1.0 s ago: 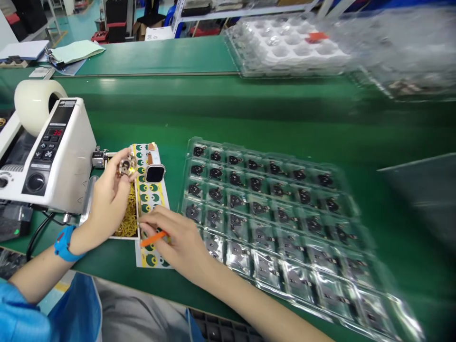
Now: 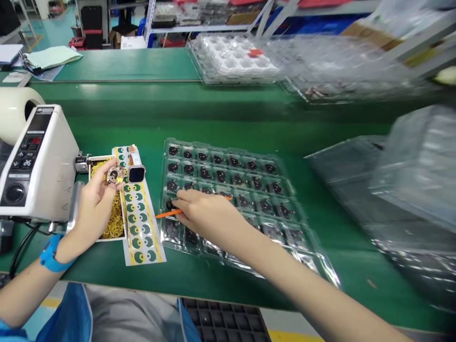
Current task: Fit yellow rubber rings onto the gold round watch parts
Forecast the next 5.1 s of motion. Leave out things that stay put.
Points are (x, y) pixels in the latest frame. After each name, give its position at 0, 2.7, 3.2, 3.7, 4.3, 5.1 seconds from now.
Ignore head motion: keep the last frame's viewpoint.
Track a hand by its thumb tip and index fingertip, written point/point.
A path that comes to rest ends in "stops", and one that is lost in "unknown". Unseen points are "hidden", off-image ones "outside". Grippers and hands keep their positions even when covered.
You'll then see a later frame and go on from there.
orange plastic stick: (182, 210) (147, 174) (147, 180) (184, 182) (190, 185) (182, 178)
gold round watch case: (115, 176) hidden hidden (135, 194) (136, 197) (136, 191)
dark round watch component: (172, 203) hidden hidden hidden (178, 179) (172, 187)
right hand: (181, 207)/(183, 215) (137, 175)/(138, 165) (134, 183)/(134, 172) (169, 175)/(162, 179) (170, 179)/(166, 188) (166, 184)/(154, 186)

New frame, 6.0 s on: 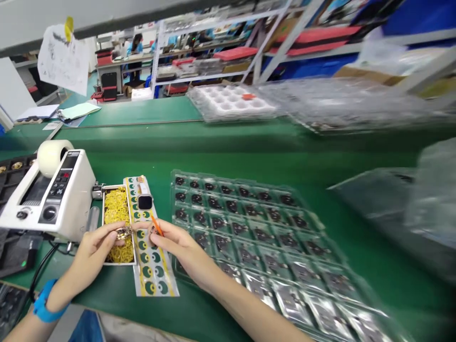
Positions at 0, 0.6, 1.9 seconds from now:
orange plastic stick: (157, 226) (148, 238) (144, 262)
gold round watch case: (123, 233) (115, 230) (114, 230)
dark round watch component: (152, 235) (145, 245) hidden
left hand: (118, 231)/(126, 224) (109, 229)/(116, 222) (107, 233)/(116, 223)
right hand: (147, 233)/(137, 233) (141, 242)/(139, 249) (144, 259)/(137, 266)

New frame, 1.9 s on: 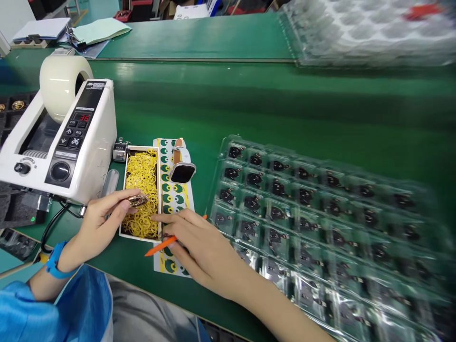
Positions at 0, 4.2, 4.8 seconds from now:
orange plastic stick: (171, 240) (277, 276) (306, 225)
gold round watch case: (137, 200) (214, 209) (206, 202)
left hand: (128, 203)/(140, 192) (198, 199)/(191, 188) (201, 209)/(210, 187)
right hand: (171, 238)/(161, 243) (255, 235)/(219, 208) (231, 204)/(225, 215)

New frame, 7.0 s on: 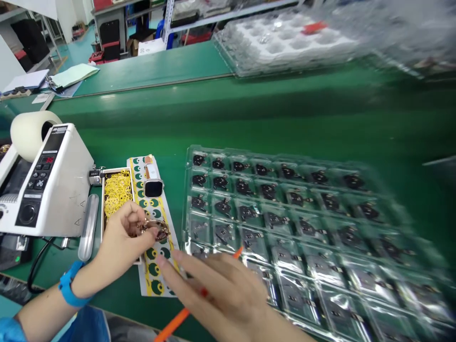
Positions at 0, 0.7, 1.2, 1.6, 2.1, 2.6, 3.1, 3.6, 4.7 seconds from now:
orange plastic stick: (189, 242) (186, 260) (186, 259) (185, 259) (199, 260) (203, 257) (205, 243) (207, 263) (200, 218)
gold round watch case: (155, 230) (148, 227) (144, 228) (143, 227) (137, 233) (143, 230) (148, 238) (156, 243) hidden
left hand: (160, 229)/(144, 225) (160, 232)/(160, 222) (158, 235)/(163, 227) (158, 234)/(162, 226) (158, 231)/(150, 226) (164, 233)/(158, 230) (149, 224)/(161, 223) (71, 261)/(84, 253) (161, 236)/(142, 253)

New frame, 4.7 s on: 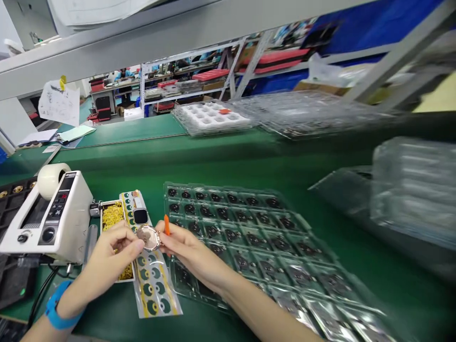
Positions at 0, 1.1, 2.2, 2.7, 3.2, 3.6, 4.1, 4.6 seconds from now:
orange plastic stick: (167, 228) (170, 234) (157, 223) (145, 196) (159, 222) (169, 208) (180, 226) (176, 244)
gold round watch case: (148, 237) (137, 226) (133, 229) (144, 184) (169, 174) stops
gold round watch case: hidden hidden outside (17, 231) (44, 236) (103, 247) (130, 227) (129, 223)
left hand: (145, 240)/(136, 258) (133, 235)/(126, 246) (109, 296)/(103, 255) (25, 225)/(24, 227) (17, 210)/(9, 216) (91, 234)/(96, 226) (137, 231)/(134, 215) (131, 230)/(132, 214)
right hand: (157, 232)/(162, 245) (157, 236)/(162, 255) (142, 211)/(148, 222) (143, 196)/(146, 201) (158, 222)/(159, 229) (163, 212)/(166, 230) (168, 221)/(157, 234) (158, 244)/(144, 237)

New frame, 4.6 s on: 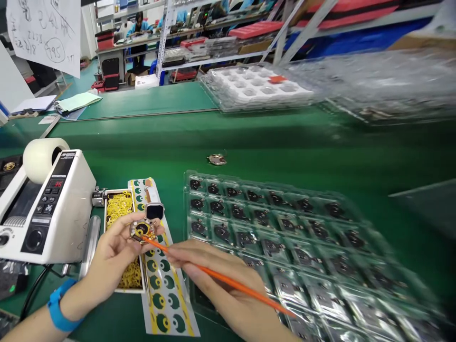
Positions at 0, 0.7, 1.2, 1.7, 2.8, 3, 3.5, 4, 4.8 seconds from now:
orange plastic stick: (217, 276) (171, 291) (214, 285) (198, 308) (235, 287) (235, 293) (218, 306) (181, 270) (167, 297)
gold round watch case: (142, 231) (135, 233) (150, 245) (152, 244) (147, 244) (144, 249) (143, 253) (158, 260) (132, 226)
left hand: (144, 238)/(146, 216) (142, 233)/(140, 219) (159, 252)/(154, 226) (154, 245)/(154, 227) (155, 250)/(153, 228) (160, 249)/(150, 235) (159, 252)/(152, 242) (160, 273)/(172, 242) (130, 223)/(137, 213)
right hand: (182, 262)/(165, 256) (181, 305)/(156, 290) (180, 262)/(166, 256) (183, 278)/(160, 266) (200, 255)/(181, 254) (196, 259)/(178, 259) (194, 266)/(176, 275) (172, 254)/(167, 262) (155, 275)/(145, 285)

